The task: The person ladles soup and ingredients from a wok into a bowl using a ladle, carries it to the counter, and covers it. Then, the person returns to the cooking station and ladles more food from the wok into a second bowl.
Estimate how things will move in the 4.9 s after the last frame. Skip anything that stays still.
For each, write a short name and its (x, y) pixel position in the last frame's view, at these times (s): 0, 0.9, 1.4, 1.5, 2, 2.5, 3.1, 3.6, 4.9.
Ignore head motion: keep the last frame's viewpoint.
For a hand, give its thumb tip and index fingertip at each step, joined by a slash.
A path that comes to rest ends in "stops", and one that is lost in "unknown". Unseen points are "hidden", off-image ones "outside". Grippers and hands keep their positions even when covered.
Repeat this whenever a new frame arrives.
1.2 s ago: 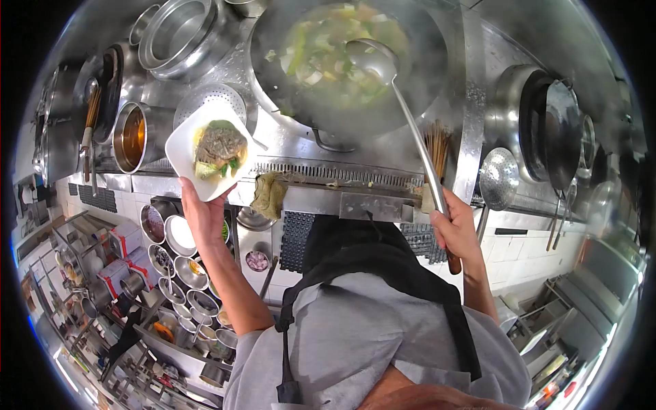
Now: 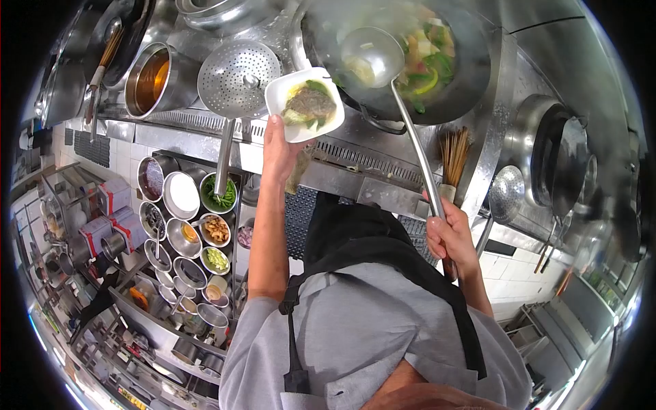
white square bowl: (304, 105) (292, 107) (293, 110) (293, 112) (310, 96) (325, 80) (362, 75) (319, 79) (329, 67)
long-handled steel ladle: (410, 127) (425, 129) (429, 131) (431, 134) (459, 145) (487, 141) (447, 140) (479, 115) (475, 113)
left hand: (274, 114)/(290, 105) (256, 124)/(274, 113) (254, 127)/(277, 116) (255, 128)/(276, 117) (268, 109)/(288, 98) (284, 88)/(303, 80) (321, 72)/(343, 68) (274, 89)/(298, 81) (287, 74)/(310, 69)
right hand: (431, 219)/(425, 197) (447, 243)/(444, 212) (440, 211)/(434, 193) (445, 213)/(435, 195) (487, 236)/(468, 216) (512, 254)/(489, 229) (470, 268)/(463, 230) (474, 185)/(469, 170) (492, 190)/(473, 169)

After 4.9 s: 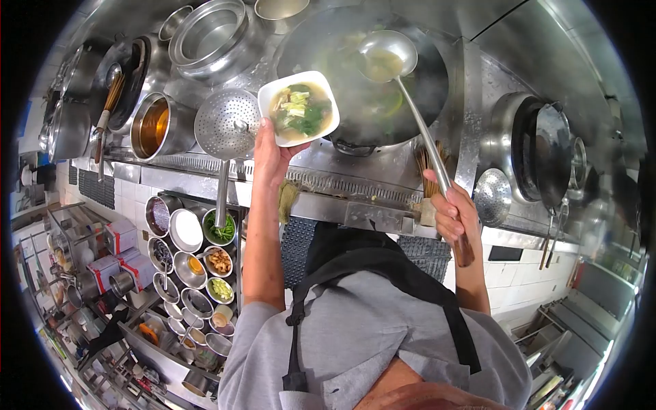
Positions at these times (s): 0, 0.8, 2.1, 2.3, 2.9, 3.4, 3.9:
white square bowl: (298, 108) (318, 100) (291, 165) (295, 159) (309, 135) (318, 124) (336, 119)
long-handled steel ladle: (421, 123) (395, 134) (418, 134) (426, 135) (432, 134) (442, 143) (460, 160)
left hand: (264, 118)/(284, 112) (283, 103)/(303, 98) (259, 185)/(278, 171) (263, 179)/(283, 164) (273, 151)/(293, 139) (283, 138)/(302, 128) (302, 128)/(320, 120)
right hand: (450, 187)/(430, 173) (432, 239)/(428, 206) (428, 183)/(424, 175) (437, 182)/(431, 173) (439, 185)/(436, 181) (459, 184)/(445, 176) (499, 238)/(475, 222)

